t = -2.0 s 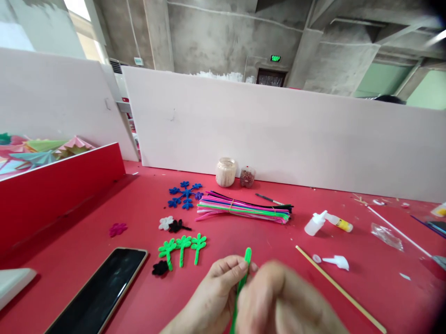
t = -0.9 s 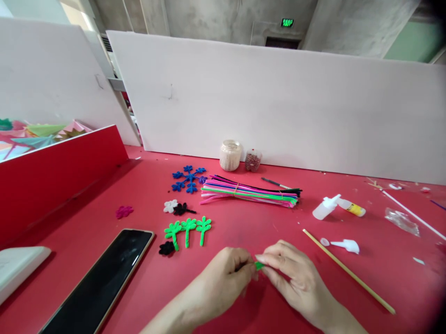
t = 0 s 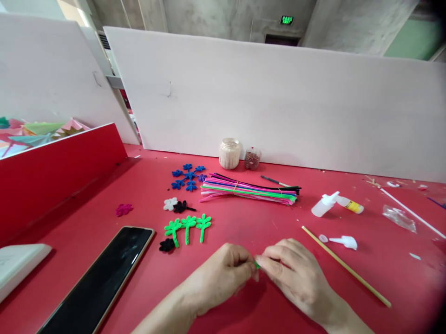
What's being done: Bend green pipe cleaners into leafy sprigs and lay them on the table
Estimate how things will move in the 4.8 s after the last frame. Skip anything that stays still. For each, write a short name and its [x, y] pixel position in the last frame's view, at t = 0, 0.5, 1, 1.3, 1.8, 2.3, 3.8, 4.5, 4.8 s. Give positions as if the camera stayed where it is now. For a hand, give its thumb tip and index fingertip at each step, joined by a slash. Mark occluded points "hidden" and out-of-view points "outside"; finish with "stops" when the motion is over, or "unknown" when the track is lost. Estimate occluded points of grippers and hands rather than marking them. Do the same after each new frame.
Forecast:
green pipe cleaner: [257, 266] [257, 273] [207, 266] [206, 269] [265, 270] [210, 263] [237, 254] [257, 273] [256, 275]
left hand: [256, 268]/[258, 286] [252, 275]/[256, 293] [255, 285]/[257, 295] [255, 276]/[257, 291] [264, 272]/[260, 289] [258, 284]/[259, 306] [243, 222]/[246, 220] [266, 249]/[265, 268] [265, 250]/[267, 262]
right hand: [271, 266]/[256, 260] [272, 276]/[261, 274] [270, 278]/[276, 288] [269, 269]/[271, 277] [281, 271]/[268, 271] [273, 272]/[289, 283] [245, 236]/[248, 253] [264, 235]/[263, 247] [264, 238]/[267, 251]

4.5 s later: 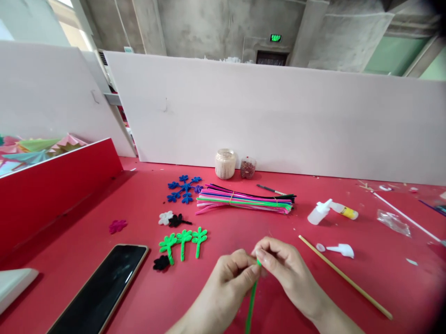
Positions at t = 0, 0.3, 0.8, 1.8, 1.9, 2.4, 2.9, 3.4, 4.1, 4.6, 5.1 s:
green pipe cleaner: [254, 289] [253, 291] [249, 276] [249, 261] [250, 261] [261, 287] [257, 275] [249, 263] [249, 260] [255, 278] [252, 263]
left hand: [262, 263]/[262, 283] [262, 264]/[264, 277] [249, 252]/[254, 252] [248, 249]/[248, 270] [248, 249]/[249, 270] [264, 261]/[257, 285] [255, 255]/[254, 274] [250, 252]/[251, 260] [250, 254]/[246, 273] [252, 256]/[248, 271] [253, 261]/[249, 277]
right hand: [260, 248]/[260, 261] [260, 251]/[263, 265] [255, 257]/[260, 274] [256, 267]/[264, 281] [257, 266]/[267, 280] [259, 259]/[265, 275] [259, 253]/[262, 271] [248, 272]/[252, 286] [256, 260]/[264, 276] [256, 256]/[258, 269] [258, 256]/[261, 270]

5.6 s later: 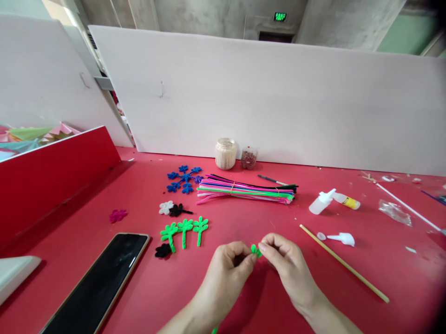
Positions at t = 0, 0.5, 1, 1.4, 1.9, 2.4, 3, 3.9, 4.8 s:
left hand: [259, 253]/[253, 269] [257, 248]/[251, 266] [255, 247]/[251, 262] [259, 253]/[253, 269] [260, 252]/[255, 270] [258, 250]/[254, 268] [255, 249]/[250, 266] [252, 244]/[248, 262] [255, 248]/[251, 265]
right hand: [260, 243]/[267, 259] [260, 246]/[263, 257] [255, 256]/[261, 265] [260, 253]/[269, 261] [259, 250]/[264, 261] [258, 245]/[264, 258] [259, 245]/[262, 256] [268, 236]/[265, 246] [258, 248]/[261, 258]

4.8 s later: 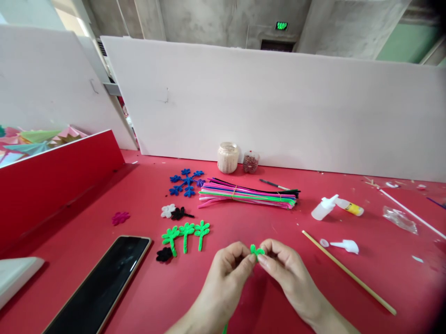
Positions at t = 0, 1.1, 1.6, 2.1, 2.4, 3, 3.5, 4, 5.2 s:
right hand: [260, 254]/[264, 265] [262, 254]/[266, 266] [262, 252]/[266, 265] [270, 250]/[266, 248] [263, 261]/[260, 258] [265, 261]/[260, 254] [264, 263]/[260, 257] [263, 257]/[263, 270] [263, 257]/[264, 268]

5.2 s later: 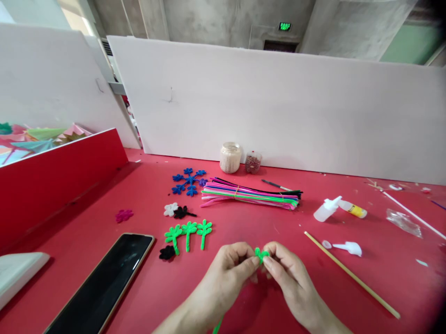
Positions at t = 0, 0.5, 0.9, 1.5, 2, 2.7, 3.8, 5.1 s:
green pipe cleaner: [261, 257] [260, 255] [261, 256] [261, 263] [264, 271] [261, 258] [259, 251] [250, 271]
left hand: [265, 258]/[258, 272] [261, 257]/[258, 273] [257, 257]/[252, 276] [263, 260]/[258, 274] [269, 273]/[261, 283] [259, 264]/[261, 281] [260, 255]/[257, 273] [261, 251]/[264, 261]
right hand: [266, 256]/[266, 268] [267, 255]/[265, 266] [265, 251]/[272, 267] [276, 266]/[268, 254] [282, 282]/[268, 276] [267, 264]/[271, 274] [269, 245]/[267, 259] [259, 242]/[266, 256]

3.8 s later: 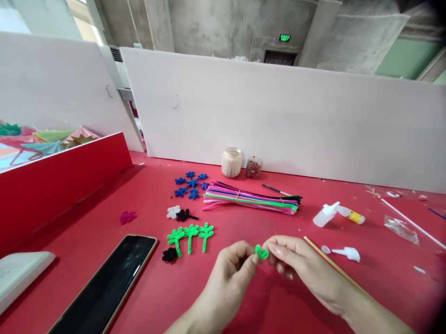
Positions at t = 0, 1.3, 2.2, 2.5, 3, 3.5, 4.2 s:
green pipe cleaner: [261, 253] [252, 273] [252, 271] [250, 272] [251, 271] [252, 271] [248, 268]
left hand: [263, 257]/[259, 275] [263, 254]/[266, 263] [258, 252]/[261, 257] [259, 253]/[259, 258] [253, 247]/[255, 249] [244, 241]/[248, 247] [247, 243]/[246, 254]
right hand: [271, 247]/[269, 262] [261, 245]/[268, 259] [261, 240]/[267, 255] [261, 240]/[265, 255] [261, 240]/[263, 256] [253, 256]/[259, 270] [254, 259]/[256, 264]

